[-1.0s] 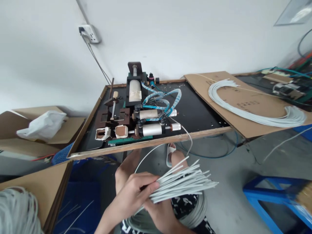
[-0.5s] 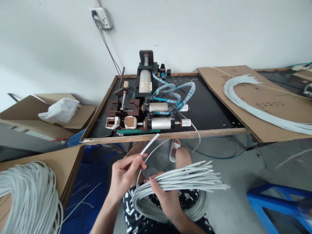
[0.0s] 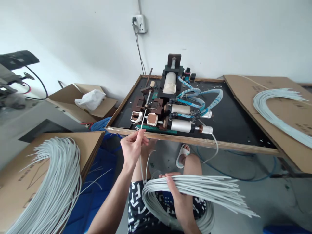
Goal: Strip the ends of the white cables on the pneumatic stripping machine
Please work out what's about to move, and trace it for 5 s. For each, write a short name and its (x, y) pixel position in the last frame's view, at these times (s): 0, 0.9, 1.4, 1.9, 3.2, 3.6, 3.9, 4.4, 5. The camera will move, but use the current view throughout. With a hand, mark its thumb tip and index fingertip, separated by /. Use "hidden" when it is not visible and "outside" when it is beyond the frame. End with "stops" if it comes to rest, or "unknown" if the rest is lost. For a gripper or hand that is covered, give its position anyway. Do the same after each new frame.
bundle of white cables: (183, 185) (182, 180) (183, 185) (183, 191) hidden (176, 182) (177, 182) (181, 181) (182, 185)
single white cable: (140, 135) (140, 130) (166, 158) hidden hidden hidden hidden hidden hidden
single white cable: hidden hidden hidden hidden (143, 149) (139, 145) (139, 146) (136, 143) (168, 161)
left hand: (144, 130)/(147, 131) (144, 126)/(145, 127) (166, 163)/(166, 160) (182, 182)/(181, 191) (144, 147)/(147, 147) (142, 143)/(145, 146) (142, 142)/(144, 145) (139, 142)/(140, 140) (166, 164)/(171, 159)

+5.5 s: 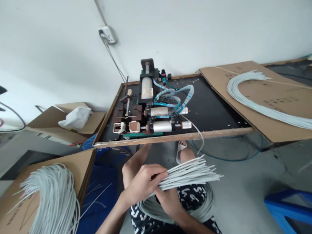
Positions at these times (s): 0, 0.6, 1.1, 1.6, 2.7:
bundle of white cables: (172, 178) (170, 187) (171, 185) (178, 183) (174, 183)
single white cable: hidden (140, 162) (133, 151) (133, 149) (128, 149)
left hand: (169, 172)/(167, 184) (141, 160)/(146, 164) (134, 148)/(138, 156) (135, 145)/(139, 154) (130, 146)/(134, 148)
right hand: (152, 181)/(152, 175) (155, 181)/(152, 180) (157, 178)/(158, 176) (165, 176)/(164, 174) (161, 176)/(158, 175)

